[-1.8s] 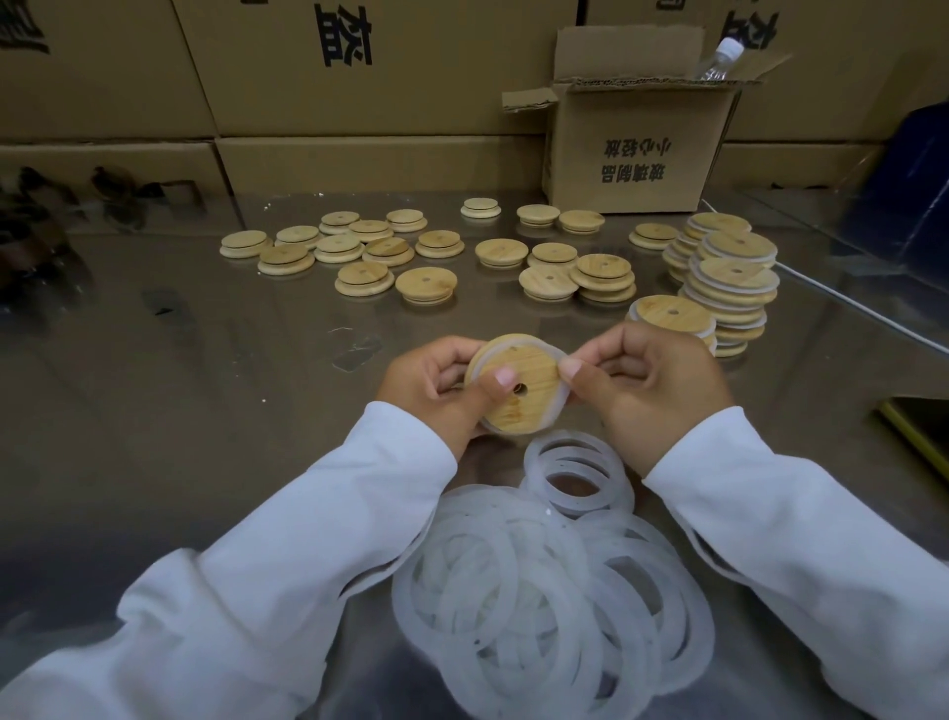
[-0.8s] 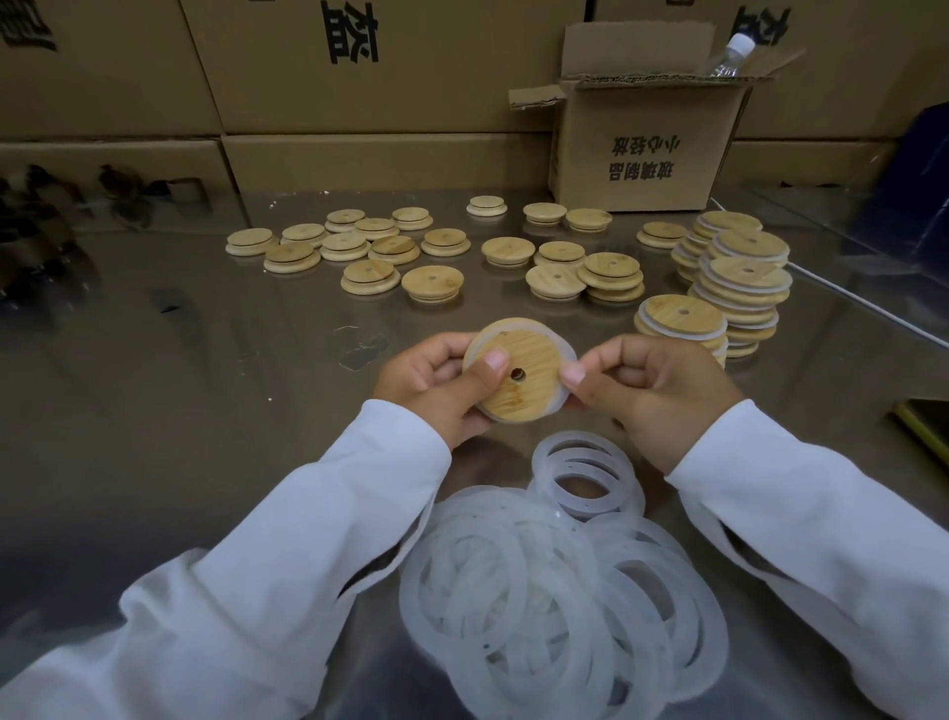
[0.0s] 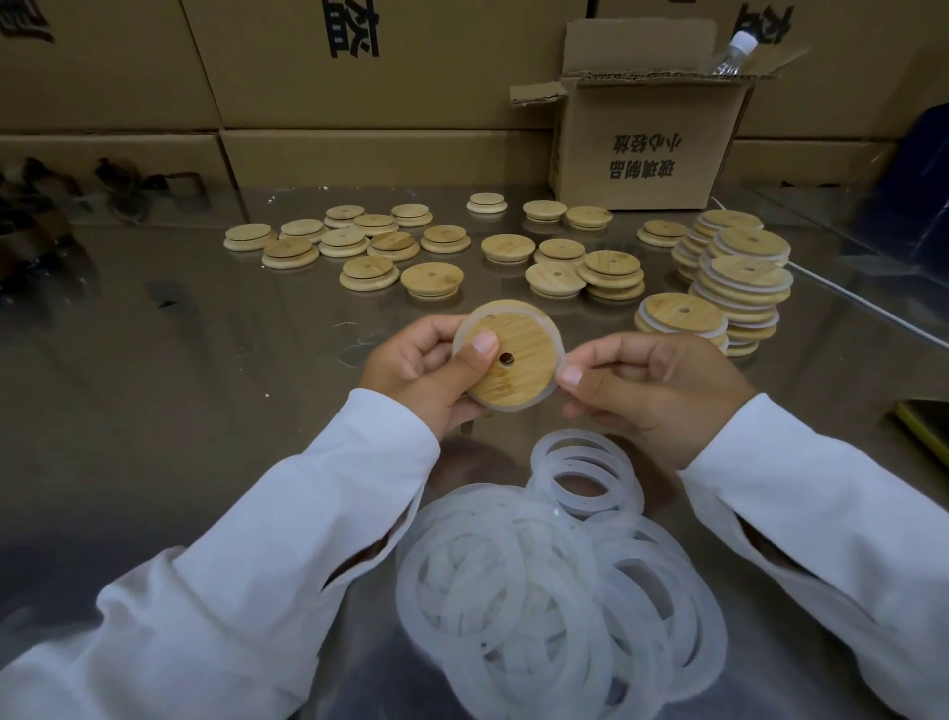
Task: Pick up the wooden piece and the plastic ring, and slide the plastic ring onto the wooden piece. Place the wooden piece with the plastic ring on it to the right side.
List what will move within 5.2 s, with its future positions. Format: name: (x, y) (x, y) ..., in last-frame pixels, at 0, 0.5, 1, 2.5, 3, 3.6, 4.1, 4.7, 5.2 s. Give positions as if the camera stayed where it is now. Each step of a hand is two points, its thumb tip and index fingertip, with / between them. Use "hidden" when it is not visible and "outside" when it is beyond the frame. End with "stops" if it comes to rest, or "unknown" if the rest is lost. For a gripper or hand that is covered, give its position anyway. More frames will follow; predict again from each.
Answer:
round wooden lid with plastic ring: (507, 356) (515, 368) (519, 373) (751, 252) stops
round wooden lid: (432, 278) (432, 278) (432, 278) (432, 278) (432, 278) (443, 285) (500, 331) (497, 366) (538, 385)
translucent plastic ring: (583, 478) (583, 478) (583, 478) (583, 478) (583, 478) (583, 478) (579, 473) (576, 460) (551, 388)
left hand: (493, 338)/(500, 328) (504, 351)/(508, 346) (505, 355)/(510, 351) (515, 351)/(528, 340) (443, 271)/(447, 257) (461, 292)/(442, 266) (478, 273)/(518, 309) (502, 346)/(512, 316) (526, 324)/(559, 331)
right hand: (547, 378)/(548, 379) (553, 374)/(558, 378) (562, 373)/(559, 369) (791, 245)/(761, 289) (607, 337)/(625, 344) (593, 360)/(604, 363) (548, 427)/(547, 413) (558, 412)/(567, 418) (572, 345)/(574, 353)

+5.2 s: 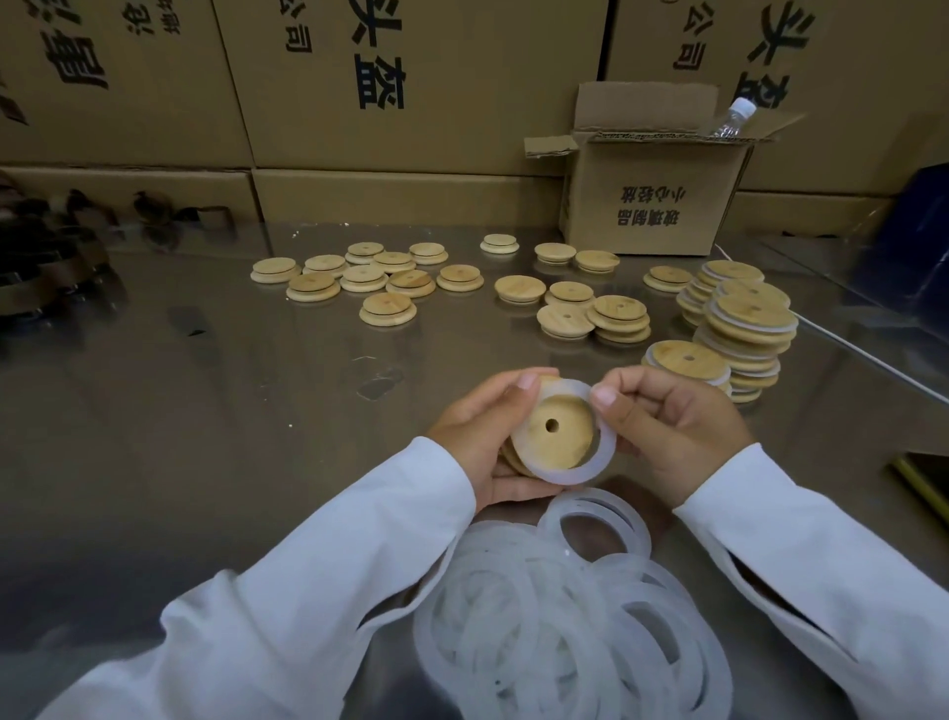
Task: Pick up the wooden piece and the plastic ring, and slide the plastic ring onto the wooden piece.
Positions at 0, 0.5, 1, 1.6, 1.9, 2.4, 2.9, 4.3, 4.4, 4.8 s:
round wooden lid: (550, 428) (553, 431) (551, 430) (553, 430) (553, 431) (558, 436) (549, 431) (539, 432) (539, 429) (536, 398)
translucent plastic ring: (564, 432) (561, 423) (553, 422) (556, 426) (559, 427) (562, 427) (555, 425) (539, 428) (540, 426) (537, 402)
left hand: (541, 370)/(571, 377) (553, 403)/(573, 389) (544, 406)/(565, 391) (547, 398)/(568, 396) (546, 395)/(570, 396) (556, 404)/(573, 399) (547, 397)/(561, 394) (541, 398)/(547, 396) (544, 399)/(548, 390) (555, 376)/(539, 359)

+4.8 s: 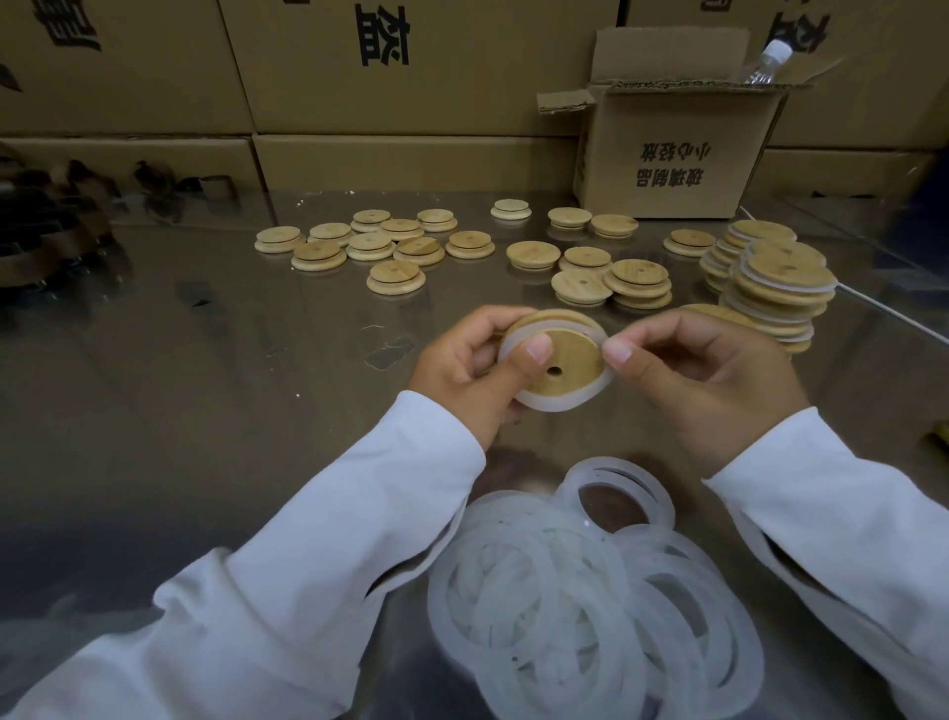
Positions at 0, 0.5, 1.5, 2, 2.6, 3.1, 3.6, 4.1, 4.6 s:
round wooden lid: (555, 361) (562, 374) (556, 389) (568, 404) (560, 394) (561, 382) (558, 381) (557, 373) (539, 363)
translucent plastic ring: (556, 365) (562, 373) (558, 389) (569, 405) (561, 394) (565, 384) (562, 382) (563, 375) (546, 365)
left hand: (575, 338)/(556, 321) (553, 354)/(553, 346) (550, 355)/(552, 350) (566, 381)/(569, 366) (553, 371)/(553, 358) (547, 363)/(549, 351) (543, 360)/(544, 350) (546, 356)/(542, 343) (513, 346)/(522, 332)
right hand: (597, 344)/(605, 345) (604, 350)/(607, 356) (587, 374)/(598, 367) (596, 372)/(598, 382) (584, 372)/(598, 363) (606, 355)/(612, 369) (592, 362)/(602, 360) (605, 360)/(611, 377) (592, 366)/(592, 387)

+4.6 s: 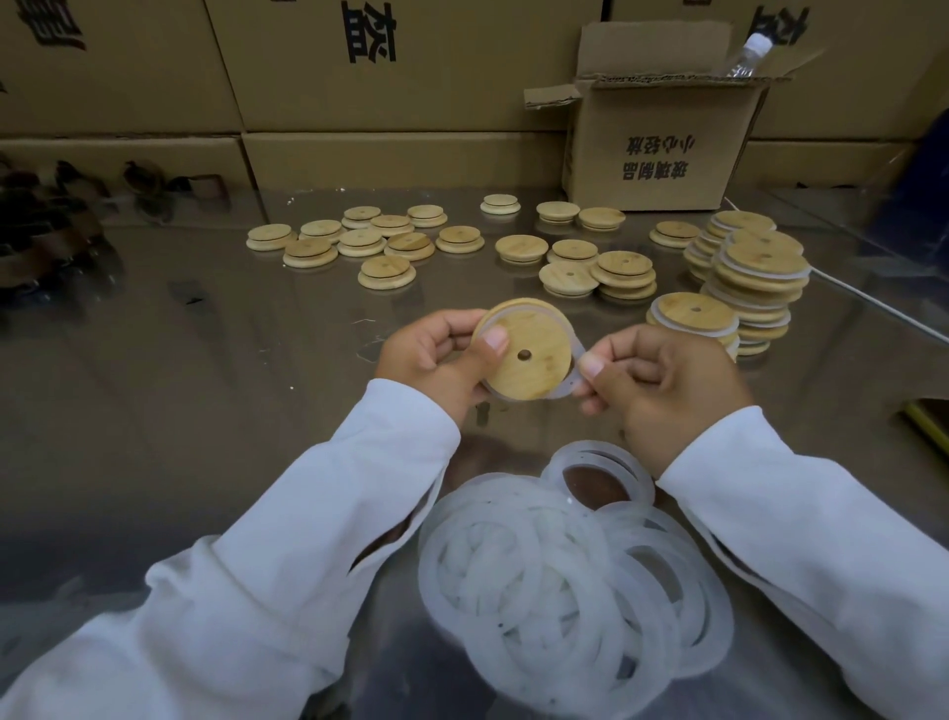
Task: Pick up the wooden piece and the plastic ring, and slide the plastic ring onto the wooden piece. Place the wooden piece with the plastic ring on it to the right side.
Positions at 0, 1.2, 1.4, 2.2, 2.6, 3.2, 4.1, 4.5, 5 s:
round wooden lid: (523, 350) (529, 358) (527, 359) (528, 355) (525, 354) (524, 351) (574, 327) (712, 297) (702, 296)
translucent plastic ring: (531, 352) (534, 361) (532, 362) (531, 358) (528, 357) (527, 353) (575, 329) (712, 304) (702, 301)
left hand: (499, 335)/(507, 320) (504, 341)/(514, 331) (504, 342)/(516, 333) (505, 338)/(513, 325) (504, 340)/(508, 328) (498, 333)/(509, 324) (521, 340)/(532, 320) (520, 337)/(529, 327) (435, 279)/(446, 265)
right hand: (575, 352)/(574, 372) (580, 354)/(585, 361) (579, 358)/(582, 367) (561, 362)/(575, 375) (564, 377)/(567, 398) (556, 370)/(560, 384) (610, 306)/(604, 320) (749, 271)/(738, 314) (741, 267)/(757, 296)

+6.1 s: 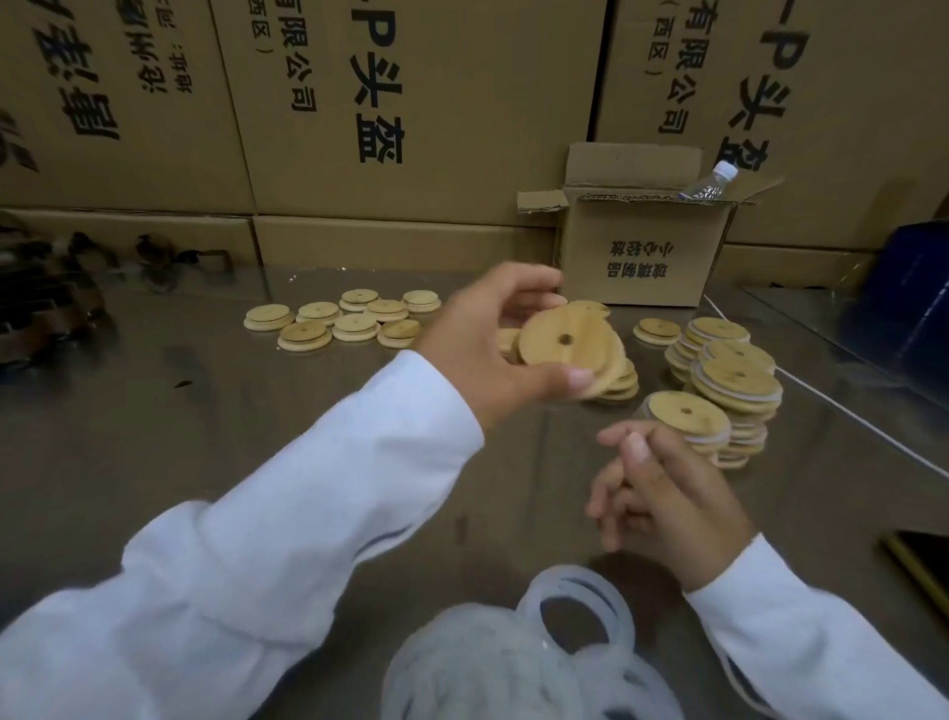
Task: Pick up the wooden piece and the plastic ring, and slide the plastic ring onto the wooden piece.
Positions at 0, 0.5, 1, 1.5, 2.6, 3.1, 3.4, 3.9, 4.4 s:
round wooden lid: (569, 349) (527, 507) (467, 448) (467, 446) (474, 452) (530, 501) (538, 505) (534, 490) (530, 478)
pile of translucent plastic rings: (519, 665) (519, 665) outside (516, 640) (567, 664) stops
translucent plastic ring: hidden hidden hidden hidden (489, 602) (546, 489) (543, 490) (541, 480) (536, 472)
left hand: (587, 385)/(570, 279) (541, 477)/(532, 464) (458, 413)/(468, 424) (456, 408)/(464, 421) (466, 418)/(482, 416) (515, 442)/(563, 450) (534, 480)/(565, 450) (524, 468)/(553, 459) (513, 455)/(545, 441)
right hand: (602, 429)/(595, 446) (549, 505)/(554, 528) (455, 716)/(400, 685) outside/(428, 658) (484, 584)/(490, 585) (570, 468)/(578, 472) (570, 462)/(575, 471) stops

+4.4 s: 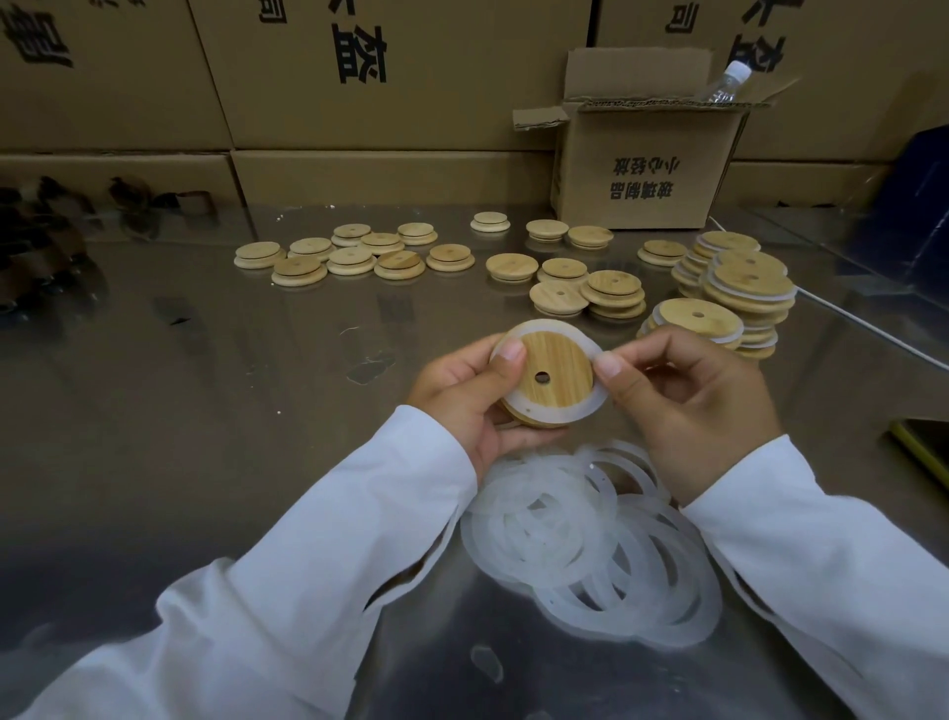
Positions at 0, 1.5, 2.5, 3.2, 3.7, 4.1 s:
left hand: (527, 354)/(557, 343) (545, 351)/(564, 350) (528, 341)/(553, 332) (552, 381)/(554, 366) (551, 376)/(549, 356) (539, 370)/(543, 346)
right hand: (590, 357)/(594, 366) (599, 360)/(602, 370) (586, 360)/(588, 375) (584, 374)/(597, 378) (580, 377)/(591, 387) (578, 377)/(591, 386)

